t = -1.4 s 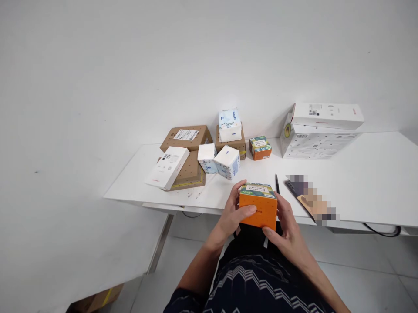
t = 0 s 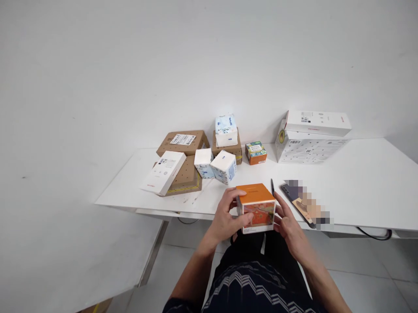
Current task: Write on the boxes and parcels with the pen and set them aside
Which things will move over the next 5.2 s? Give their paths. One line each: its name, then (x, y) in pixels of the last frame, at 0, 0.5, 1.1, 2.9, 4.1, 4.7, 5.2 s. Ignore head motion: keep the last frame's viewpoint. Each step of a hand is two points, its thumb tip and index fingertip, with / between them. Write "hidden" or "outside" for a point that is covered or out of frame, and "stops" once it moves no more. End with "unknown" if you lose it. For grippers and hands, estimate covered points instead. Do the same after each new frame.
orange illustrated box: (256, 208) (256, 212) (258, 212) (253, 205) (249, 200) (251, 194) (251, 193)
left hand: (251, 216)/(246, 196) (244, 204)/(239, 193) (241, 201)/(243, 191) (241, 201)/(236, 190) (237, 198)/(236, 185) (246, 196)/(242, 186) (251, 205)/(253, 197)
right hand: (280, 214)/(273, 194) (270, 222)/(267, 197) (282, 209)/(262, 199) unknown

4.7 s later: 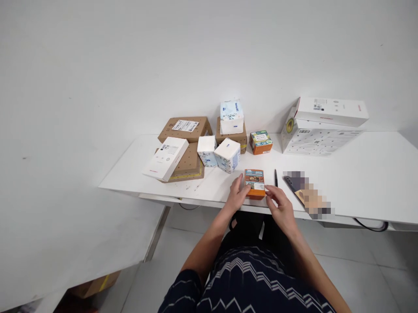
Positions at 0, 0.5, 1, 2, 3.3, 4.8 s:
black pen: (276, 178) (274, 176) (287, 182) (270, 178) (274, 187) (277, 190)
smartphone with patterned case: (306, 194) (306, 194) (306, 194) (306, 194) (306, 194) (256, 203)
left hand: (250, 185)/(245, 175) (254, 193)/(257, 186) (267, 203)/(268, 191) (263, 198)/(262, 192) (263, 198)/(261, 193) (274, 208)/(280, 204)
right hand: (269, 195)/(265, 187) (274, 186)/(270, 180) (289, 173)/(279, 177) (259, 172)/(260, 176) (280, 185)/(273, 177) (264, 192)/(244, 193)

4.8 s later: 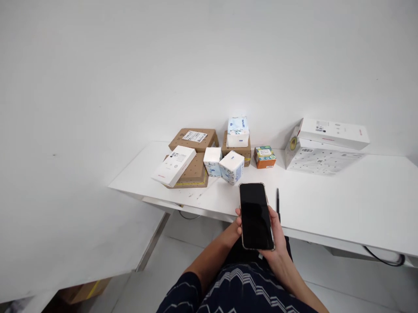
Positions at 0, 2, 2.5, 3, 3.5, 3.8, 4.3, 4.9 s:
orange illustrated box: hidden hidden (258, 200) (256, 200) (273, 177) (270, 151) (265, 150) (265, 150)
smartphone with patterned case: (256, 217) (276, 210) (325, 209) (324, 208) (330, 216) stops
right hand: (265, 206)/(245, 205) (287, 202)/(269, 199) (318, 211)/(329, 203) (314, 209)/(324, 204) (293, 215)/(292, 209) (293, 221)/(291, 215) (334, 151)/(356, 135) (332, 146)/(351, 125)

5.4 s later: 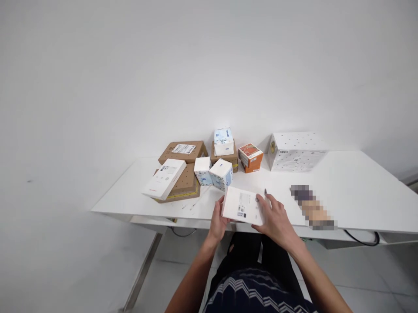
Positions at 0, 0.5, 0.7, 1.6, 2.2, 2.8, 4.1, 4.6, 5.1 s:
black pen: (266, 193) (265, 201) (262, 199) (296, 187) (295, 188) (293, 190) hidden (313, 183) (270, 187)
flat white power bank box: (243, 206) (236, 205) (237, 204) (256, 196) (256, 198) (259, 200) (259, 200) (260, 201) (254, 202)
left hand: (220, 201)/(227, 195) (218, 203)/(213, 194) (219, 203)/(214, 194) (238, 198)/(231, 188) (235, 193)/(233, 196) (237, 204)/(236, 201) (243, 207)/(242, 201) stops
right hand: (256, 223)/(257, 197) (264, 208)/(266, 199) (266, 207)/(264, 198) (282, 195)/(279, 202) (282, 198)/(279, 202) (283, 202)/(280, 199) unknown

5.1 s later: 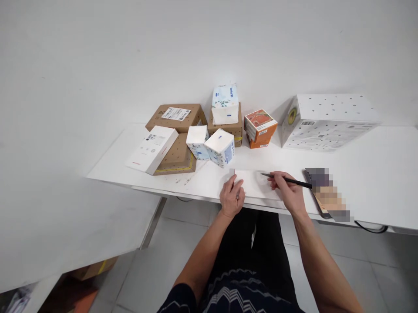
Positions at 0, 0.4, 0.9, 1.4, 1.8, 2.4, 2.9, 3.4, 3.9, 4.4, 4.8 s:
black pen: (287, 180) (277, 178) (275, 180) (315, 179) (291, 181) (295, 189) stops
smartphone with patterned case: (327, 195) (327, 195) (327, 195) (327, 195) (327, 195) (321, 188) (323, 214) (266, 204) (264, 204) (274, 203) (301, 200)
flat white power bank box: (255, 184) (254, 183) (254, 183) (260, 185) (262, 185) (261, 185) (262, 184) (245, 179) (244, 179) (247, 181) (262, 186)
right hand: (275, 175)/(271, 175) (266, 177)/(266, 179) (265, 178)/(264, 182) (298, 171)/(291, 176) (289, 183)/(292, 182) (311, 188)/(327, 184) (344, 210)/(312, 194) (274, 195)/(257, 194) (271, 194)/(255, 194) (285, 195)/(265, 189) unknown

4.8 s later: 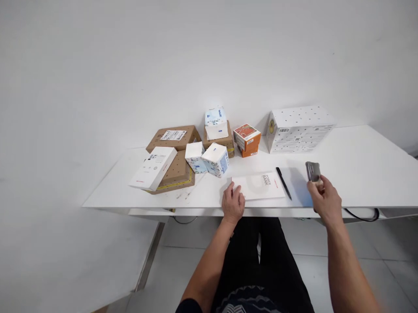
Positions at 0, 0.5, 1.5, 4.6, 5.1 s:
smartphone with patterned case: (292, 192) (318, 187) stops
flat white power bank box: (257, 187) (258, 187) (250, 122) (250, 130) (250, 130)
large white dotted box: (299, 128) (299, 128) (299, 128) (256, 193) (256, 193)
left hand: (240, 195)/(241, 186) (240, 195)/(241, 186) (233, 195)/(232, 186) (211, 209)/(214, 197) (219, 220)/(216, 202)

